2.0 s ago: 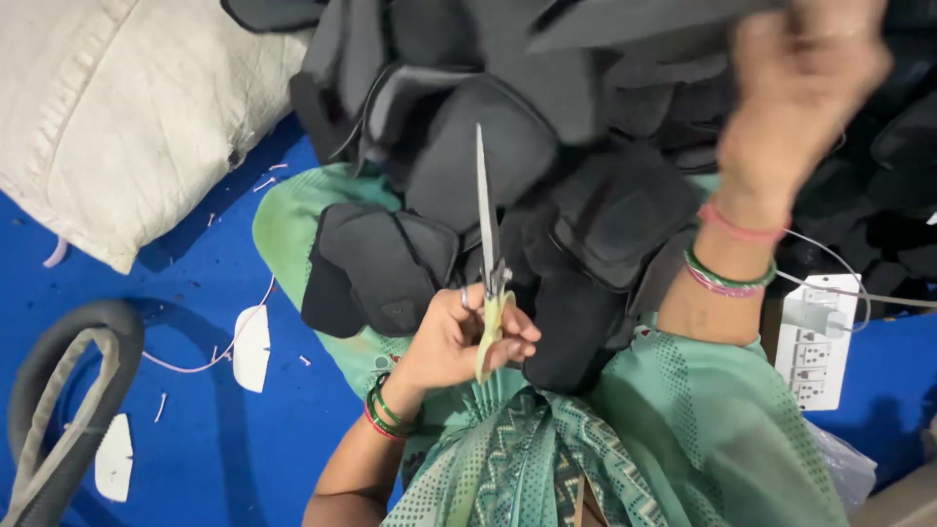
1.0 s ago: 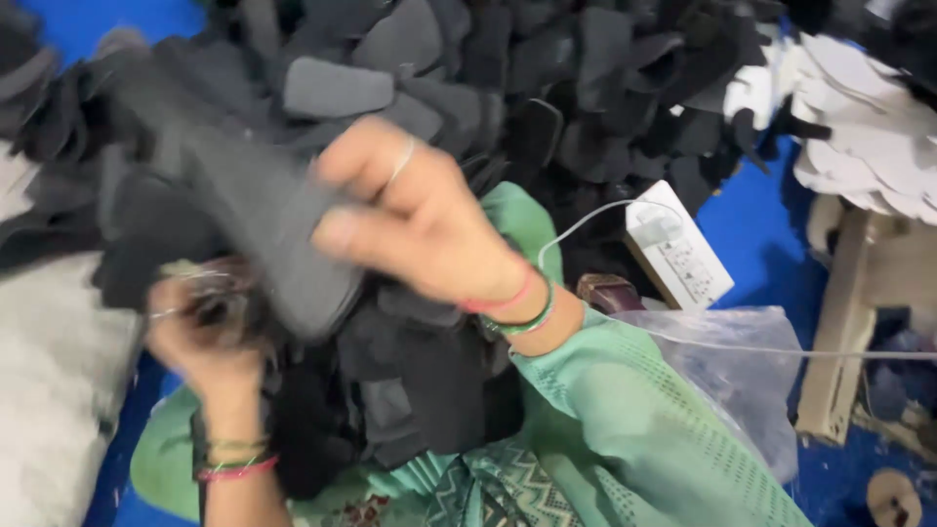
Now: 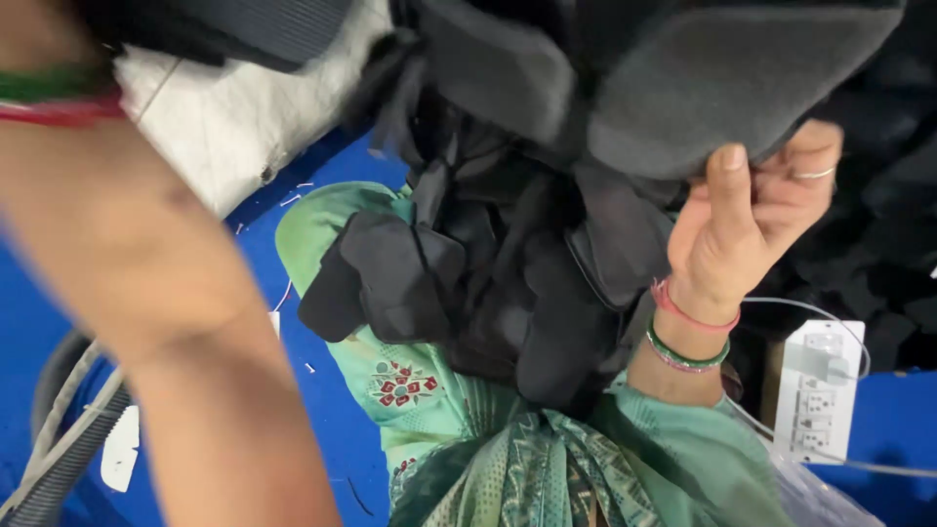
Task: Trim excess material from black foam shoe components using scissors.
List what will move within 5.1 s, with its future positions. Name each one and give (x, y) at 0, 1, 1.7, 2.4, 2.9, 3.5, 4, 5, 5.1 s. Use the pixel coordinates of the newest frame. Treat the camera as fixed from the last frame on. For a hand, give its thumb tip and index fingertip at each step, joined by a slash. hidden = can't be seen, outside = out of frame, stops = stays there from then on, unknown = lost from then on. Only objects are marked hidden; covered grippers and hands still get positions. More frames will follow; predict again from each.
scissors with pale yellow handles: (452, 134) (539, 279) (415, 246) (480, 290) (375, 219) (328, 280) (604, 319) (574, 332) (579, 328)
black foam shoe piece: (725, 85) (664, 108) hidden hidden hidden hidden hidden hidden hidden
linked black foam shoe pieces: hidden hidden hidden (825, 96) (537, 239) (684, 140) (754, 177) (667, 237) (678, 238)
right hand: (723, 146)/(764, 148) (722, 157)/(751, 154) (600, 122)/(633, 83) (828, 173)/(873, 149) (517, 326)/(513, 278) (660, 206)/(709, 170) (736, 230)/(799, 184) (663, 249)/(692, 198) (670, 256)/(701, 205)

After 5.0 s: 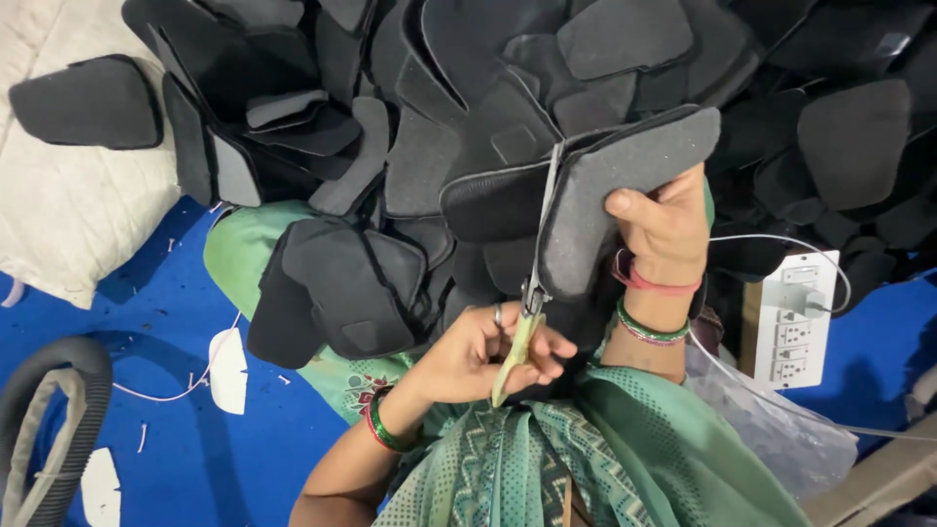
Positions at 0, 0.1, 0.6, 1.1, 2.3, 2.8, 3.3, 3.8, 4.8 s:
scissors with pale yellow handles: (533, 297) (538, 293) (544, 300) (514, 257) (467, 272) (548, 208) (504, 273) (489, 267) (485, 279)
linked black foam shoe pieces: (615, 183) (627, 182) (710, 90) (683, 112) (677, 122) (755, 183) hidden hidden hidden
linked black foam shoe pieces: hidden hidden hidden hidden hidden hidden (542, 135) (635, 50) (451, 191)
left hand: (536, 374)/(539, 353) (537, 370)/(540, 349) (507, 376)/(540, 362) (487, 342)/(511, 320) (501, 355)/(509, 331) (519, 295)/(549, 282) (491, 333)/(501, 311) (497, 346)/(513, 316) (496, 344)/(498, 324)
right hand: (612, 196)/(636, 136) (622, 202)/(647, 142) (728, 128)/(721, 103) (647, 194)/(679, 121) (659, 150)/(672, 116) (761, 193)/(759, 159) (604, 134)/(625, 19) (676, 61)/(687, 55) (511, 134)/(468, 103)

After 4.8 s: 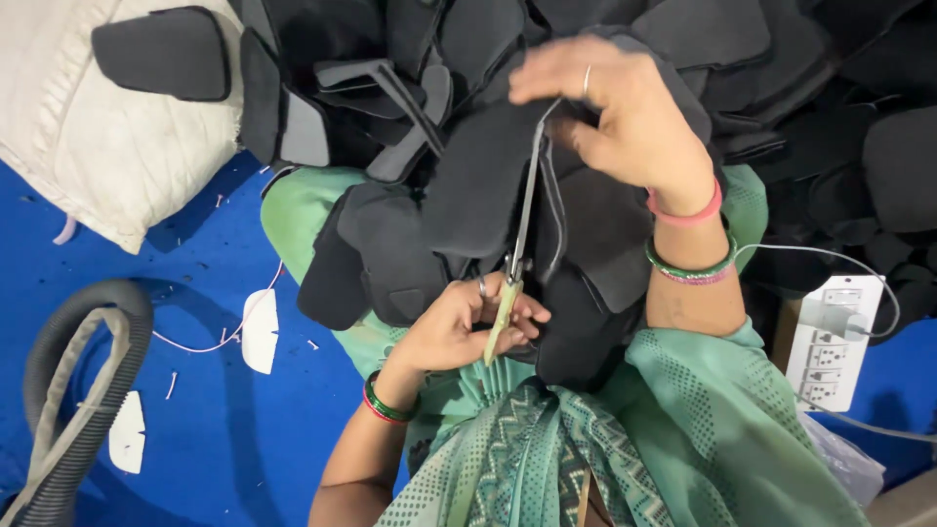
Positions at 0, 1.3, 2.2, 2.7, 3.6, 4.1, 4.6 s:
scissors with pale yellow handles: (515, 271) (561, 222) (543, 226) (533, 231) (531, 227) (582, 244) (509, 189)
linked black foam shoe pieces: (495, 179) (738, 57) (688, 63) (641, 90) (629, 113) (786, 59) outside
left hand: (521, 337)/(525, 317) (515, 300)/(557, 294) (512, 310)/(543, 291) (507, 319)/(526, 302) (539, 305)/(541, 289) (528, 325)/(573, 323) (518, 289)/(535, 264)
right hand: (563, 124)/(524, 89) (815, 96)/(824, 77) (741, 92)/(745, 88) (653, 154)/(638, 89) (637, 116)/(667, 68) (873, 65)/(891, 5) (887, 1)/outside

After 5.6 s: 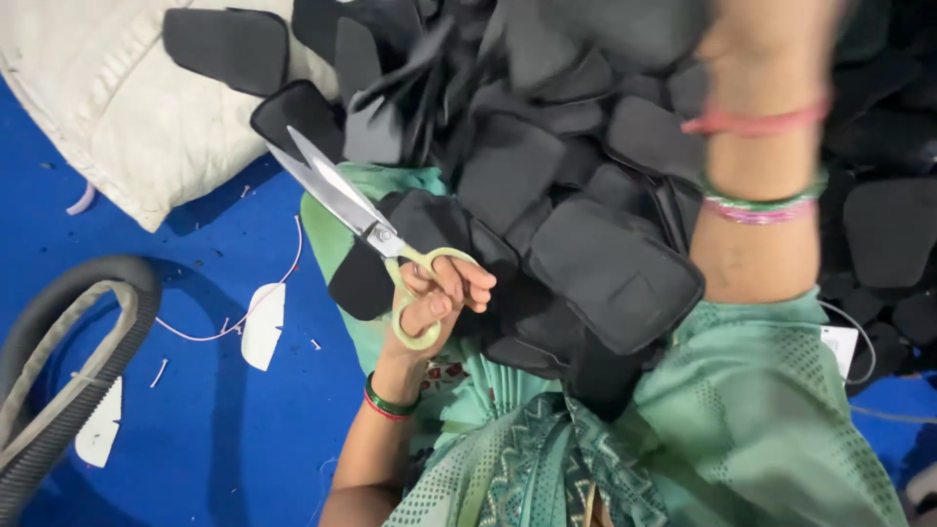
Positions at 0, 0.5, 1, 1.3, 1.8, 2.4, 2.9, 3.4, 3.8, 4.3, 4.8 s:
scissors with pale yellow handles: (382, 239) (386, 244) (622, 225) (598, 234) (575, 253) (608, 282) (581, 273) (531, 257) (559, 292) (545, 272) (597, 244)
linked black foam shoe pieces: hidden hidden (823, 147) (742, 193) (605, 228) (759, 105) (782, 239) (672, 249) (700, 306) (677, 288) (678, 293)
linked black foam shoe pieces: hidden hidden hidden hidden hidden (646, 102) (620, 140) (553, 134) (607, 224) (677, 97) (762, 108)
left hand: (442, 301)/(452, 297) (460, 299)/(467, 293) (592, 274)/(601, 310) (580, 313)/(586, 323) (562, 337)/(560, 326) (573, 331)/(595, 371) (573, 333)/(571, 326) (523, 315)/(532, 300) (534, 322)/(526, 302) (528, 302)/(522, 287) (581, 321)/(597, 336)

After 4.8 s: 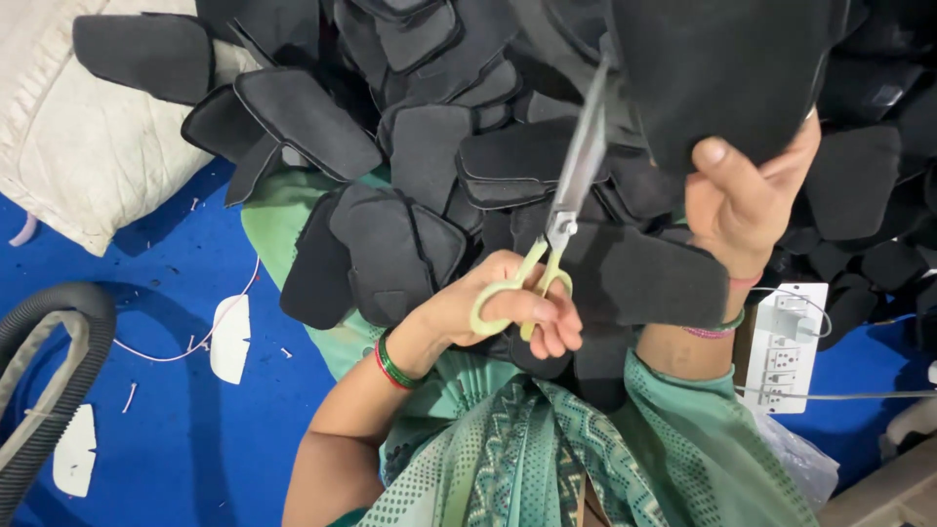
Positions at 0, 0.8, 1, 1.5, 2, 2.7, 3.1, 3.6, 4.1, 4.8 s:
scissors with pale yellow handles: (561, 228) (391, 203) (399, 203) (517, 265) (533, 246) (230, 116) (286, 25) outside (348, 147) (537, 248)
linked black foam shoe pieces: (641, 275) (541, 292) stops
black foam shoe piece: hidden (440, 95) (440, 95) (632, 39) (640, 81) (610, 19) (610, 19) (610, 19) (610, 19) hidden
linked black foam shoe pieces: hidden hidden hidden hidden hidden hidden hidden outside (238, 115) (688, 89)
left hand: (548, 309)/(567, 322) (446, 268)/(474, 254) (453, 267)/(480, 253) (514, 334)/(539, 328) (538, 331)/(550, 340) (319, 130)/(300, 125) (315, 59)/(253, 25) outside (481, 177)/(452, 164) (531, 307)/(539, 335)
right hand: (705, 141)/(757, 56) (492, 92)/(517, 3) (456, 143)/(475, 44) (643, 40)/(641, 23) (634, 136)/(646, 55) (647, 68)/(622, 11) (491, 155)/(479, 136) (501, 148)/(490, 131) (512, 200)/(521, 99) (719, 126)/(732, 99)

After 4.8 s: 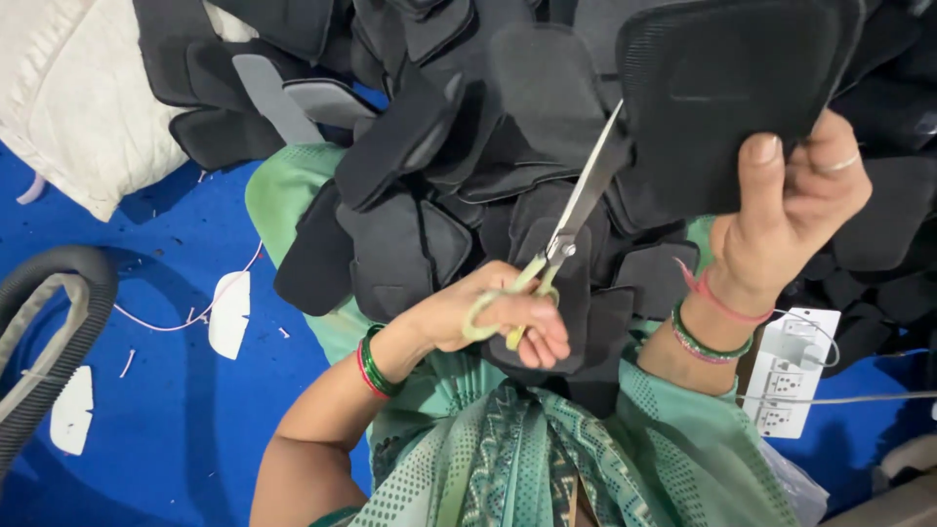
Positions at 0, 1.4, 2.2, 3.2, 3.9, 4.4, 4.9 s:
scissors with pale yellow handles: (559, 249) (517, 244) (537, 260) (543, 242) (427, 201) (461, 233) (535, 253)
linked black foam shoe pieces: (729, 100) (645, 100) (488, 111) (725, 88) hidden hidden hidden
linked black foam shoe pieces: hidden hidden hidden hidden (445, 61) (554, 45) (661, 54)
left hand: (549, 307)/(554, 336) (530, 310)/(529, 316) (554, 331)/(561, 338) (529, 307)/(536, 329) (478, 259)/(489, 252) (498, 296)/(503, 287) (527, 324)/(544, 356)
right hand: (758, 138)/(773, 113) (699, 261)/(682, 191) (559, 203)/(540, 157) (780, 170)/(817, 125) (457, 153)/(472, 23) (574, 40)/(588, 5) (585, 121)/(681, 48)

